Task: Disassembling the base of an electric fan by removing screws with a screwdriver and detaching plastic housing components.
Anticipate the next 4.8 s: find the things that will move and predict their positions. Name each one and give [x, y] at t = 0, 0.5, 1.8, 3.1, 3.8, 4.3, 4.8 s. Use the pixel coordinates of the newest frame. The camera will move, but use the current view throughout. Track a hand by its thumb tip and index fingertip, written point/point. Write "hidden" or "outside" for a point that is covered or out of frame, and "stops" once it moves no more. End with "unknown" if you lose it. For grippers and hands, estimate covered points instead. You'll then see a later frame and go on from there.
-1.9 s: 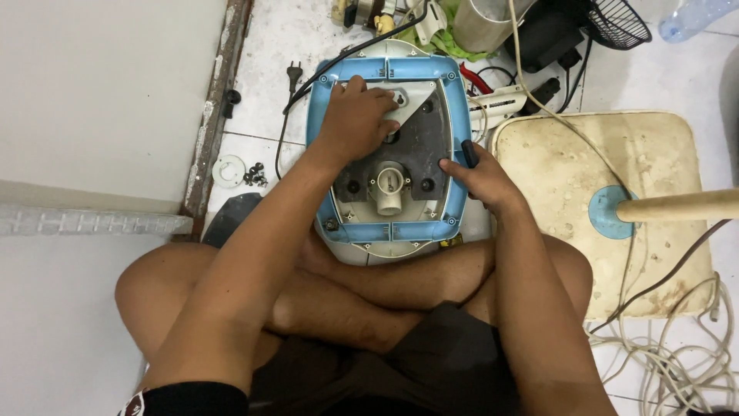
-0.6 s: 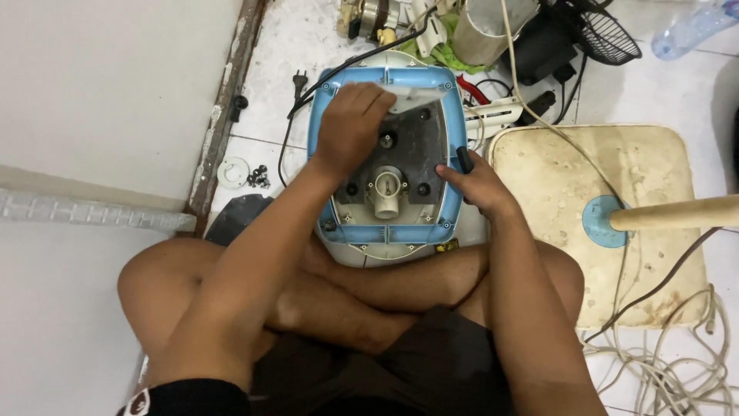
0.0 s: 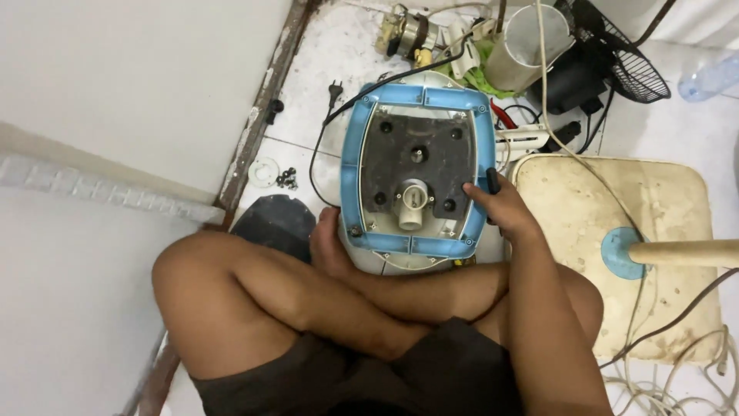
dark gray oval cover plate: [275, 225] [275, 225] outside [404, 122] [420, 272] [431, 214] [421, 174]
black-handled screwdriver: [493, 180] [494, 174] [495, 174] [502, 173] [551, 203] [545, 207] [495, 200]
right hand: [461, 184]/[486, 179] [462, 180]/[481, 182] [471, 184]/[480, 180] [487, 165]/[493, 167] [546, 191]/[507, 187] [507, 218]/[503, 203] [469, 209]/[470, 205]

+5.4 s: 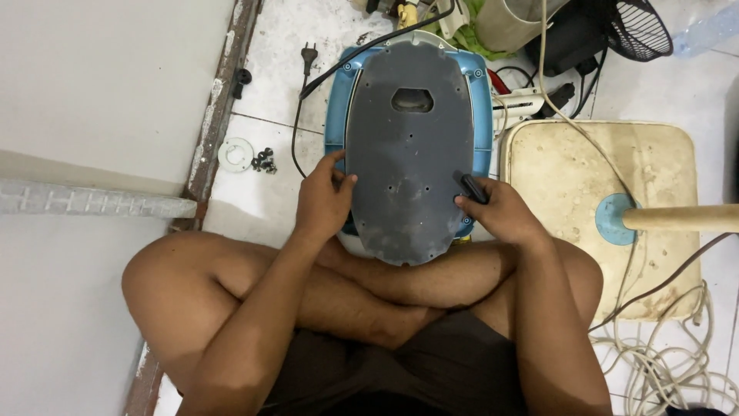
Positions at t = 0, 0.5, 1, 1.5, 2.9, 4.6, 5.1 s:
black-handled screwdriver: [473, 188] [471, 186] [466, 187] [465, 180] [454, 182] [489, 171] [495, 171]
left hand: [351, 177]/[342, 156] [349, 173]/[340, 151] [351, 176]/[342, 155] [350, 167]/[341, 148] [366, 175]/[344, 145] unknown
right hand: [459, 202]/[464, 198] [450, 200]/[470, 165] [450, 191]/[473, 151] [451, 185]/[473, 146] [446, 189]/[464, 151] [471, 168]/[474, 153] [478, 170]/[479, 156]

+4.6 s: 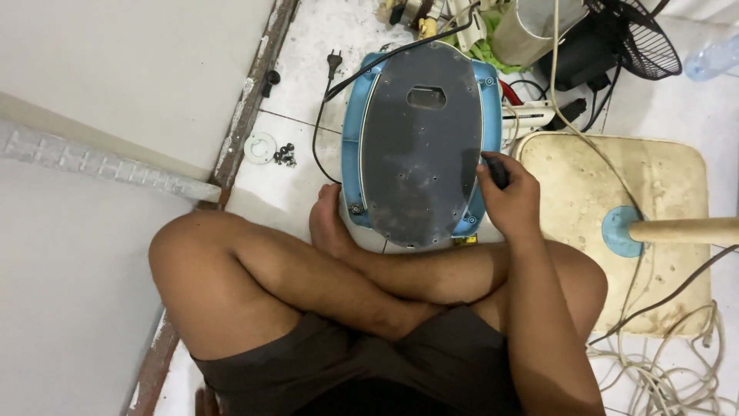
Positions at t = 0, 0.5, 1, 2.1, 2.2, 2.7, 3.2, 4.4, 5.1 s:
triangular metal bracket: hidden hidden [215, 348] [423, 137] [423, 136] [435, 131] [443, 134] [436, 72] [430, 69]
black-handled screwdriver: [498, 172] [504, 172] [428, 228] [456, 163] [463, 160] [481, 155] [487, 153] [473, 151] [487, 145]
right hand: [480, 168]/[484, 154] [487, 170]/[489, 157] [414, 241]/[401, 221] [436, 160]/[436, 172] [442, 156]/[441, 166] [457, 153]/[457, 163] [459, 147]/[464, 151] [456, 150]/[452, 139] [469, 145]/[466, 135]

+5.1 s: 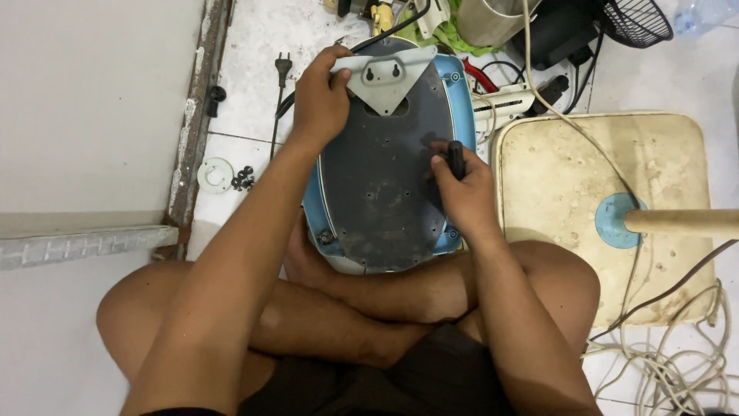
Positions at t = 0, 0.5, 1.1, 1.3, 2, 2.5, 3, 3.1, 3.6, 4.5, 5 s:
triangular metal bracket: [385, 77] [380, 66] [385, 106] [386, 107] [390, 102] [388, 97] [390, 98] [390, 98] [386, 102] stops
black-handled screwdriver: [457, 159] [463, 154] [447, 158] [442, 160] [440, 161] [437, 162] [427, 167] [427, 168] [491, 148] [462, 219] [332, 258]
left hand: [344, 73]/[351, 55] [341, 65]/[347, 44] [346, 91]/[353, 74] [348, 95]/[350, 79] [399, 137]/[401, 104] [402, 133]/[400, 97] [404, 132]/[402, 97] [404, 132]/[401, 98] [401, 145]/[401, 102] outside/[115, 399] [275, 389]/[245, 368]
right hand: [437, 162]/[434, 149] [448, 158]/[445, 145] [436, 163]/[439, 150] [433, 165]/[439, 149] [430, 166]/[436, 150] [428, 169]/[431, 151] [425, 177]/[423, 153] [426, 177]/[423, 153] [472, 151]/[470, 138] [438, 220]/[439, 224] [346, 279]/[361, 269]

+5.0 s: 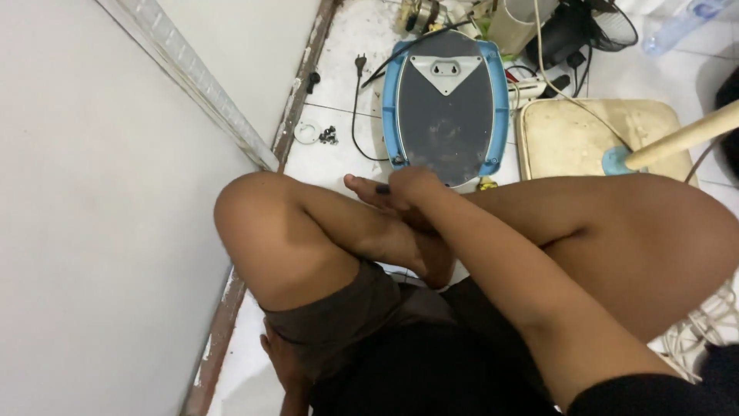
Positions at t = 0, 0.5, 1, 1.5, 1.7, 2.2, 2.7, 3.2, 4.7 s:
black-handled screwdriver: [385, 190] [352, 199] [335, 277] [338, 223] [341, 225] [340, 254] [342, 244] [360, 226] [481, 174]
left hand: [311, 338]/[285, 314] [292, 353]/[273, 333] [290, 366]/[264, 348] [220, 301]/[217, 291] [267, 186]/[266, 170] [304, 152]/[301, 144] [303, 146]/[302, 144] [331, 148]/[329, 143] [406, 180]/[408, 170]
right hand: [397, 205]/[407, 201] [352, 210]/[359, 200] [346, 288]/[302, 249] [327, 235]/[319, 208] [339, 238]/[330, 204] [349, 244]/[338, 241] [350, 244]/[337, 237] [355, 234]/[345, 212] [459, 178]/[453, 166]

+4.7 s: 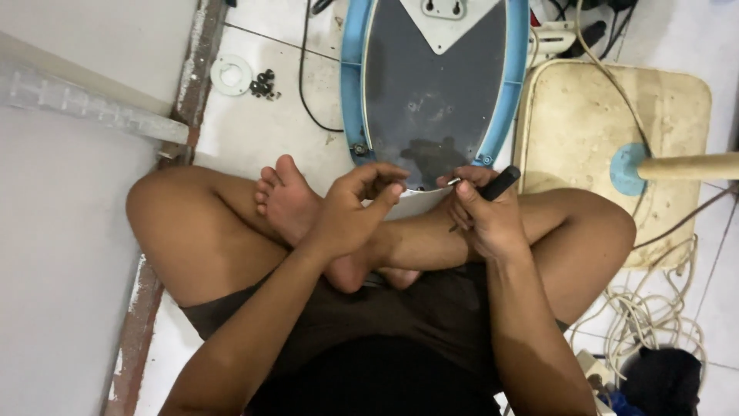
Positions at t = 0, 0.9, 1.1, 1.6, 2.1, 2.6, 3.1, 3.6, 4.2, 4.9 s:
black-handled screwdriver: [497, 186] [461, 154] [446, 173] [406, 219] [399, 224] stops
small metal screw: [454, 181] [433, 163] [412, 190] [378, 237] [373, 245] stops
left hand: [398, 186]/[403, 171] [251, 96]/[248, 88] [255, 94]/[254, 90] [251, 92]/[251, 87] [251, 90]/[253, 84] [254, 93]/[256, 88] [253, 92]/[256, 86] [253, 93]/[256, 88] [256, 92]/[256, 88] [238, 81]/[241, 80]
right hand: [467, 184]/[462, 168] [443, 160]/[433, 153] [418, 186]/[411, 181] [381, 246]/[377, 235] [376, 249]/[371, 240] [376, 252]/[371, 243] [373, 253]/[371, 246] [372, 255]/[371, 249] [371, 255]/[369, 247] [379, 250]/[373, 245]

